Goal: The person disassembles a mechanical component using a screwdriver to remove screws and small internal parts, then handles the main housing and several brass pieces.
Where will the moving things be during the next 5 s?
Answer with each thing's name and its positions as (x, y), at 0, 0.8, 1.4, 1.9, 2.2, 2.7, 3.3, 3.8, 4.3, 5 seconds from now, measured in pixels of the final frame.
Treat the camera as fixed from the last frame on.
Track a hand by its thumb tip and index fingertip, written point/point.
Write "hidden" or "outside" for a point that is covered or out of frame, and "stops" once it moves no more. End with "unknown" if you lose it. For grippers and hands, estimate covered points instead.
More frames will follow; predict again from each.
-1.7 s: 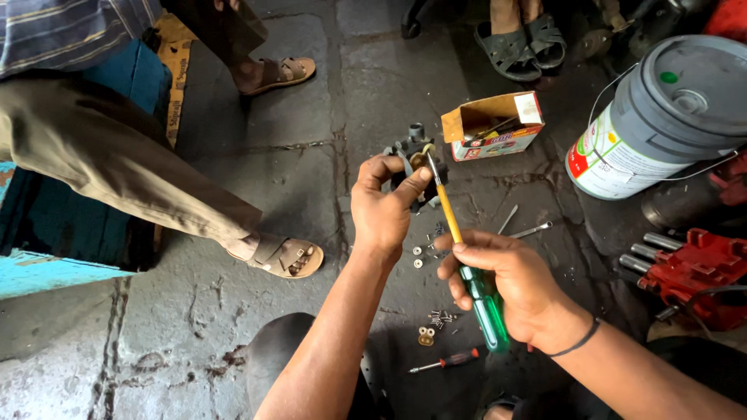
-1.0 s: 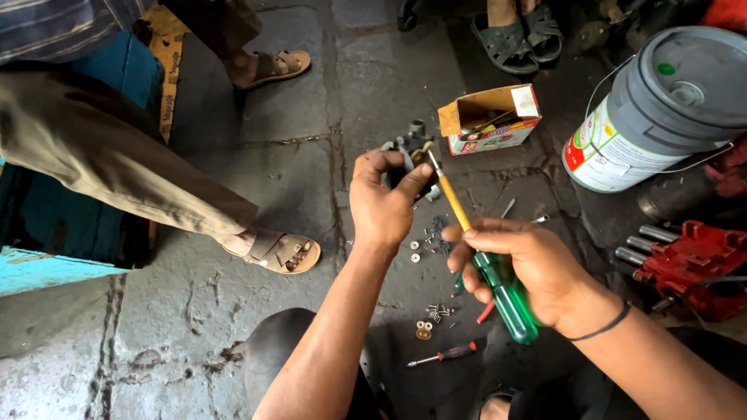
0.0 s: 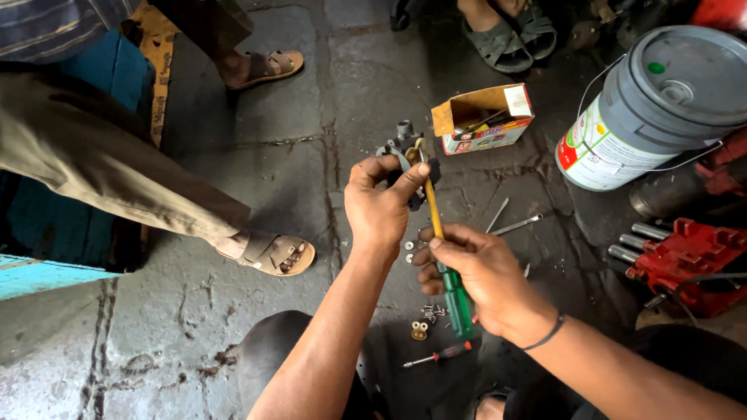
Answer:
screwdriver with yellow shaft and green handle: (440, 237) (432, 233) (425, 261) (500, 208) (522, 200) (531, 225) (519, 224) (512, 218) (510, 214) (506, 215)
black plastic pump housing: (406, 167) (421, 168) (398, 172) (401, 173) (399, 176) (415, 216) (410, 215) (416, 203) (417, 192) (417, 192)
brass-coloured valve insert with white rings: (414, 156) (418, 154) (380, 161) (385, 166) (393, 179) (409, 199) (403, 191) (413, 182) (408, 165) (412, 171)
left hand: (424, 169)/(403, 168) (415, 159)/(412, 165) (374, 151)/(377, 152) (391, 170)/(387, 170) (407, 183)/(386, 171) (442, 199)/(408, 205) (428, 179)/(408, 199) (440, 198)/(407, 192) (404, 174)/(410, 181) (409, 177)/(401, 178)
right hand: (434, 243)/(422, 239) (424, 241)/(416, 234) (416, 268)/(412, 264) (495, 211)/(489, 190) (528, 213)/(509, 189) (515, 233)/(518, 216) (505, 230)/(508, 218) (499, 223)/(504, 210) (495, 221)/(503, 216) (500, 219)/(509, 214)

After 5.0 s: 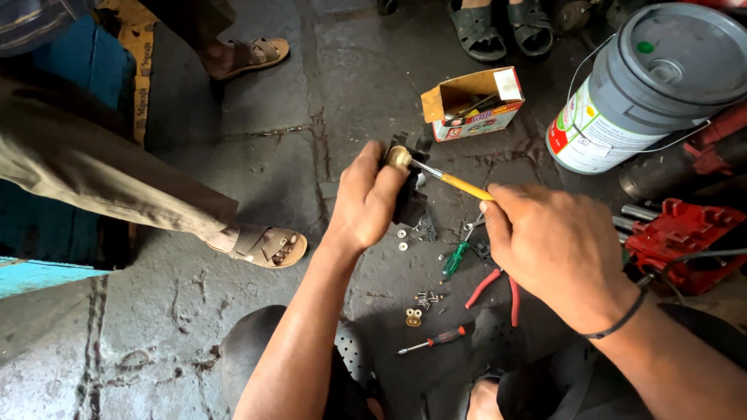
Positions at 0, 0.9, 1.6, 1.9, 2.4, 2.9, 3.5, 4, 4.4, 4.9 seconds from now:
screwdriver with yellow shaft and green handle: (495, 201) (484, 197) (484, 197) (489, 193) (487, 189) (488, 184) (487, 185) (495, 200) stops
black plastic pump housing: (405, 180) (404, 189) (405, 188) (405, 191) (404, 191) (403, 190) (404, 193) (410, 197) (412, 200) (412, 194)
brass-coloured valve insert with white rings: (399, 159) (408, 170) (406, 170) (410, 179) (410, 178) (408, 180) (405, 187) (406, 193) (407, 198) (407, 190)
left hand: (396, 164)/(390, 166) (403, 149)/(385, 172) (394, 147)/(388, 170) (401, 153)/(391, 177) (397, 152)/(391, 179) (394, 152)/(390, 180) (399, 158)/(391, 183) (390, 175)/(393, 187) (406, 165)/(397, 193) (396, 156)/(398, 182)
right hand: (488, 206)/(498, 200) (471, 204)/(485, 203) (471, 205)/(482, 193) (476, 202)/(484, 185) (474, 196)/(482, 181) (476, 192)/(484, 177) (473, 191)/(481, 176) (480, 208)/(490, 189) (479, 208)/(485, 186) (487, 205)/(494, 186)

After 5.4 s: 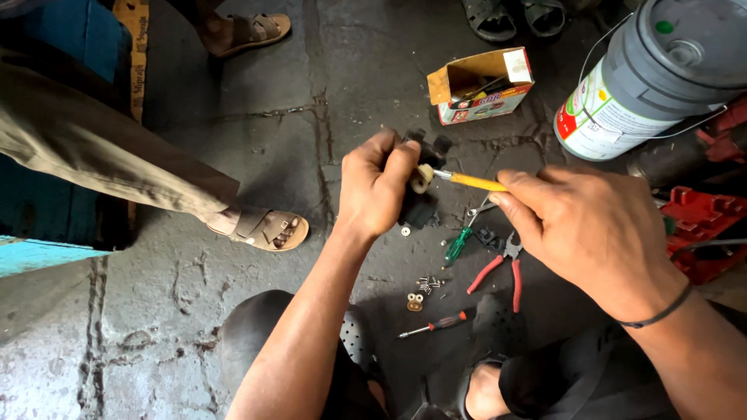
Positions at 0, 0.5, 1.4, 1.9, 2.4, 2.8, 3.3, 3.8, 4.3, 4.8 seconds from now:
screwdriver with yellow shaft and green handle: (511, 189) (511, 196) (503, 202) (504, 175) (470, 184) (481, 178) (464, 260) (429, 297) (470, 222) (499, 165)
black plastic pump housing: (418, 181) (420, 192) (413, 202) (405, 183) (434, 193) (384, 174) (349, 174) (356, 169) (386, 177) (452, 205)
brass-coloured valve insert with white rings: (420, 177) (430, 182) (413, 186) (387, 158) (437, 184) (445, 188) (442, 267) (412, 304) (407, 294) (407, 294)
left hand: (412, 145)/(407, 169) (433, 153)/(410, 185) (426, 155)/(410, 190) (368, 119)/(401, 153) (412, 140)/(428, 172) (355, 124)/(374, 150) (301, 132)/(329, 135) (311, 126)/(338, 122) (347, 127)/(373, 151) (439, 186)/(439, 186)
right hand: (499, 201)/(505, 184) (498, 202)/(503, 192) (495, 199)/(500, 195) (496, 177)/(495, 184) (435, 185)/(455, 176) (458, 189)/(459, 181) (449, 263)/(451, 263) (418, 298)/(425, 298) (454, 223)/(454, 223) (486, 171)/(476, 171)

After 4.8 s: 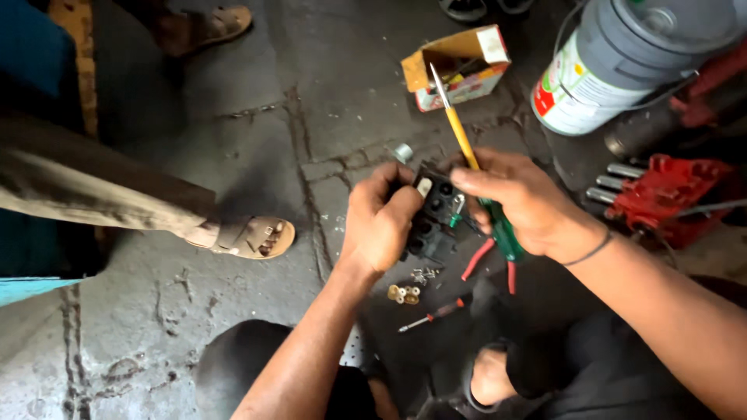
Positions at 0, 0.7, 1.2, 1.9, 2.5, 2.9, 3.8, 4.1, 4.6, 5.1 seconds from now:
screwdriver with yellow shaft and green handle: (475, 167) (484, 165) (487, 167) (484, 169) (484, 176) (472, 172) (500, 193) (503, 193) (492, 196) (489, 195)
black plastic pump housing: (430, 213) (444, 211) (436, 211) (406, 198) (414, 206) (396, 190) (374, 200) (376, 211) (380, 207) (383, 204)
brass-coloured valve insert with white rings: hidden hidden hidden hidden (417, 185) (388, 157) (364, 166) (372, 178) (376, 173) (375, 170)
left hand: (414, 195)/(414, 193) (436, 199)/(421, 184) (429, 187)/(425, 162) (380, 167)/(420, 164) (384, 163)/(421, 150) (349, 144)/(401, 145) (349, 138)/(385, 150) (358, 147)/(402, 162) (366, 143)/(396, 165) (352, 133)/(395, 163)
right hand: (462, 175)/(451, 174) (466, 178)/(452, 171) (480, 159)/(454, 164) (441, 183)/(439, 164) (443, 191)/(444, 164) (444, 186)/(447, 147) (493, 202)/(484, 179) (500, 202)/(489, 180) (489, 207)/(482, 185) (488, 204)/(480, 182)

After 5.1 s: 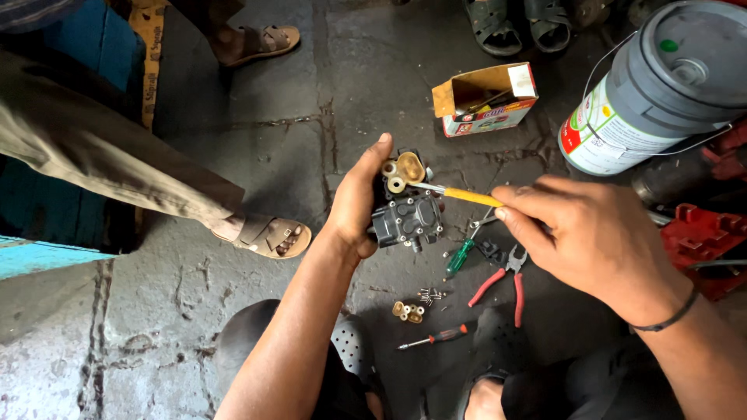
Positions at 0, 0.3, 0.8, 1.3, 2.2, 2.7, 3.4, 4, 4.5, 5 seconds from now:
screwdriver with yellow shaft and green handle: (505, 204) (500, 205) (498, 199) (527, 189) (506, 197) (521, 190) (498, 199) (449, 301) (428, 308) (428, 308)
black plastic pump housing: (406, 204) (406, 202) (406, 200) (426, 199) (446, 236) (444, 236) (416, 233) (402, 219) (405, 214) (419, 190)
brass-coloured valve insert with white rings: (403, 171) (402, 167) (397, 162) (428, 169) (473, 220) (481, 218) (465, 205) (431, 302) (419, 320) (419, 320)
left hand: (386, 136)/(422, 168) (385, 137)/(425, 162) (379, 133)/(425, 156) (395, 133)/(434, 159) (440, 167)/(466, 196) (437, 166)/(462, 198) (403, 164)/(433, 199) (384, 154)/(414, 184) (408, 162)/(404, 175) (460, 186)/(413, 155)
right hand: (504, 212)/(499, 192) (494, 212)/(492, 193) (491, 208)/(489, 188) (478, 195)/(490, 164) (470, 204)/(462, 197) (485, 195)/(479, 189) (477, 201)/(471, 201) (438, 296)/(436, 300) (456, 186)/(436, 188) (449, 174)/(413, 164)

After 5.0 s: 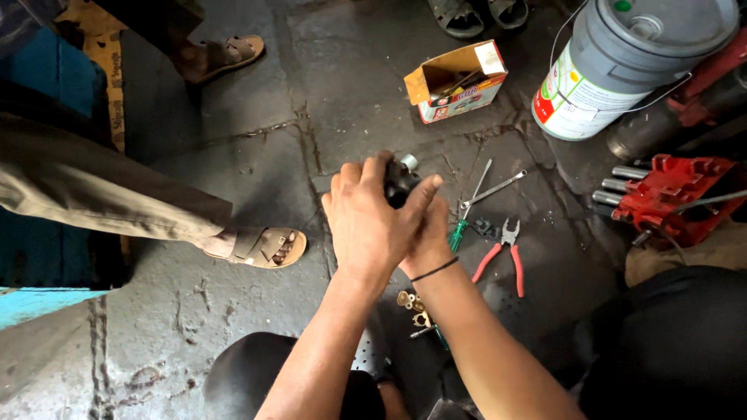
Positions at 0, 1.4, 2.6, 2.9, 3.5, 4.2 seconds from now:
black plastic pump housing: (399, 192) (414, 188) (355, 223) (375, 218) (382, 198) (368, 177)
left hand: (438, 184)/(388, 159) (447, 188)/(401, 138) (296, 158)/(378, 187) (323, 156)/(384, 177) (366, 174)/(375, 175) (340, 155)/(356, 155)
right hand: (427, 171)/(391, 166) (433, 166)/(404, 159) (429, 290)/(435, 295) (436, 280)/(434, 273) (444, 275)/(441, 275) (449, 282)/(448, 283)

